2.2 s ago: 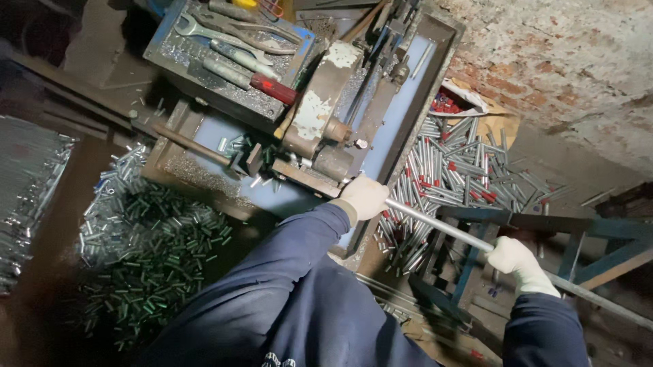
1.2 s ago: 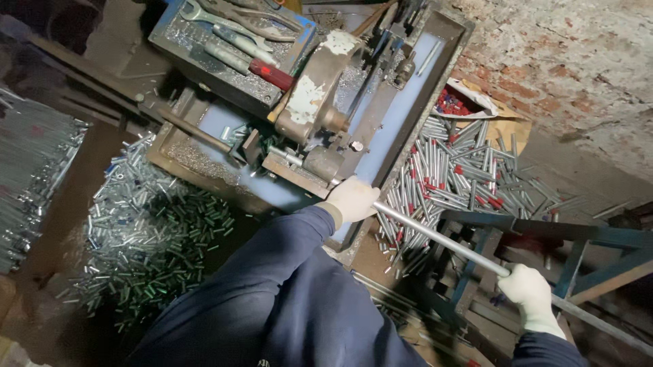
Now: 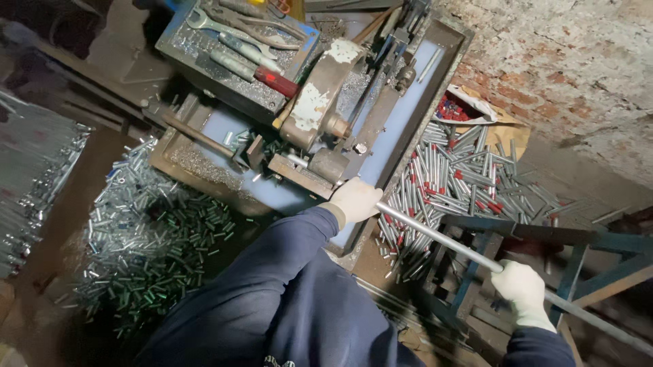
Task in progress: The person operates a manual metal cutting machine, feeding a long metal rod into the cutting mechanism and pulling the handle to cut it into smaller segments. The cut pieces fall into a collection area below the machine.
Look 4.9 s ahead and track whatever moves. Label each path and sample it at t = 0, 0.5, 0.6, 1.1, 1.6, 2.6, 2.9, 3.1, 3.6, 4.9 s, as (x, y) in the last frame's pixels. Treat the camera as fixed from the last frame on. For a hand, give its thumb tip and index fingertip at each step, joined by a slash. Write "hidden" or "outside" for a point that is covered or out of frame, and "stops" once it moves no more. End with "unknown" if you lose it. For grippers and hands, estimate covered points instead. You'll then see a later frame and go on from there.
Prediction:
right hand: (496, 273)/(498, 275) (499, 273)/(499, 273) (501, 273)/(499, 271) (480, 261)/(499, 265) (473, 270)/(485, 274) (489, 259)/(495, 259) (508, 267)/(513, 261) (512, 284)/(517, 277) (501, 277)/(510, 281) (507, 276)/(512, 282)

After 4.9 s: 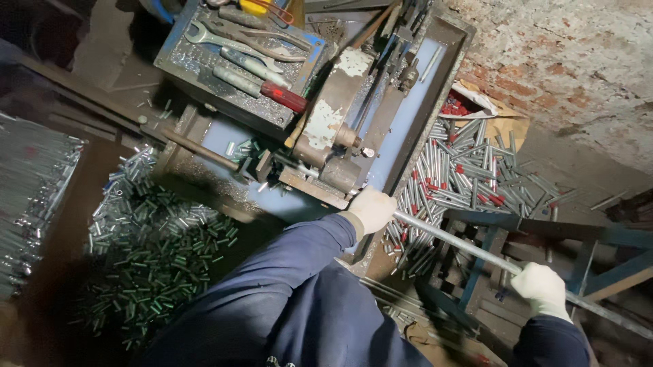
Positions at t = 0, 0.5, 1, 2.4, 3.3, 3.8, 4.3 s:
right hand: (518, 277)/(523, 281) (499, 265)/(517, 265) (494, 270)/(500, 272) (528, 274)/(535, 277) (510, 276)/(514, 282) (505, 276)/(515, 278) (513, 271)/(522, 279)

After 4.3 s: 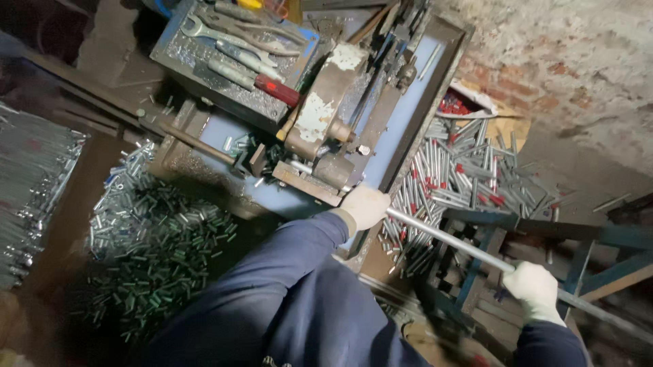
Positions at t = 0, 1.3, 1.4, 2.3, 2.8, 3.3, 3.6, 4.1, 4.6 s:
left hand: (386, 214)/(380, 209) (382, 218)/(374, 213) (380, 217)/(374, 212) (388, 206)/(380, 205) (394, 214)/(378, 206) (381, 220)/(365, 212) (381, 222)/(369, 219) (380, 219)/(373, 212) (379, 217)/(373, 211)
right hand: (509, 271)/(517, 279) (487, 262)/(496, 280) (485, 273)/(500, 277) (497, 262)/(508, 265) (502, 258)/(508, 266) (493, 269)/(496, 266) (500, 281)/(513, 285) (489, 273)/(498, 277) (489, 272)/(499, 277)

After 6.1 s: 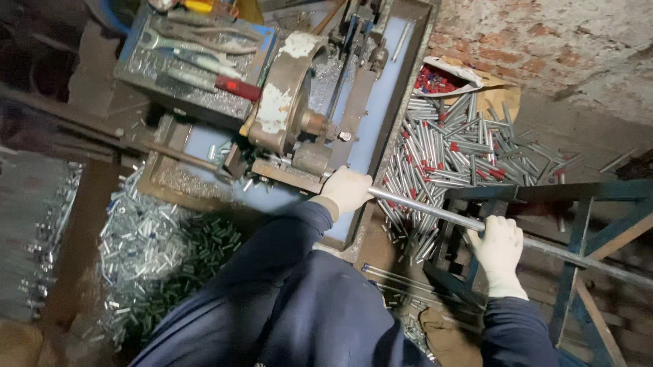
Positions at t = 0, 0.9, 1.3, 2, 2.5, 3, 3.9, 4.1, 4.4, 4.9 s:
right hand: (472, 232)/(487, 229) (477, 236)/(487, 236) (479, 230)/(487, 230) (504, 250)/(515, 252) (496, 245)/(505, 249) (495, 246)/(510, 247) (503, 241)/(508, 239) (504, 238)/(506, 235) (483, 235)/(502, 235) (474, 243)/(488, 246)

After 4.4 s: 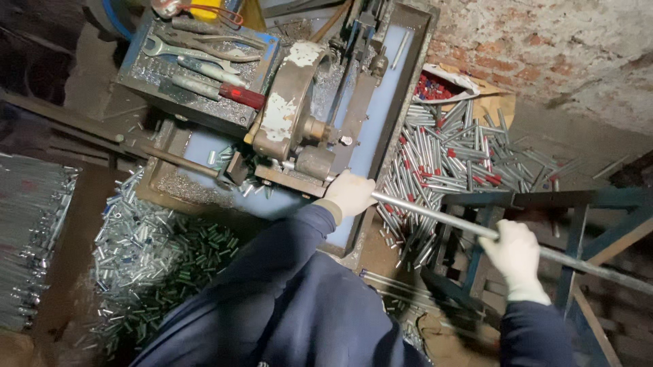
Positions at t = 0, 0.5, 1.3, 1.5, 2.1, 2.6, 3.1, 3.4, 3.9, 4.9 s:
right hand: (483, 239)/(502, 239) (475, 247)/(488, 251) (484, 234)/(494, 234) (477, 231)/(483, 227) (507, 252)/(516, 254) (497, 246)/(506, 251) (493, 248)/(506, 248) (496, 245)/(506, 245) (502, 243)/(511, 249) (475, 242)/(488, 237)

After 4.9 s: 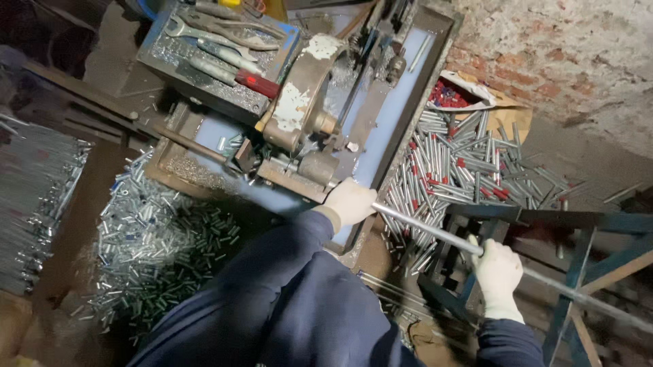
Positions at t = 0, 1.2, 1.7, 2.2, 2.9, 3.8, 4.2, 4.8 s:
right hand: (472, 255)/(486, 251) (475, 245)/(482, 242) (512, 274)/(523, 275) (492, 263)/(503, 268) (503, 262)/(505, 265) (475, 254)/(490, 250) (472, 259)/(490, 260) (490, 249)/(498, 251)

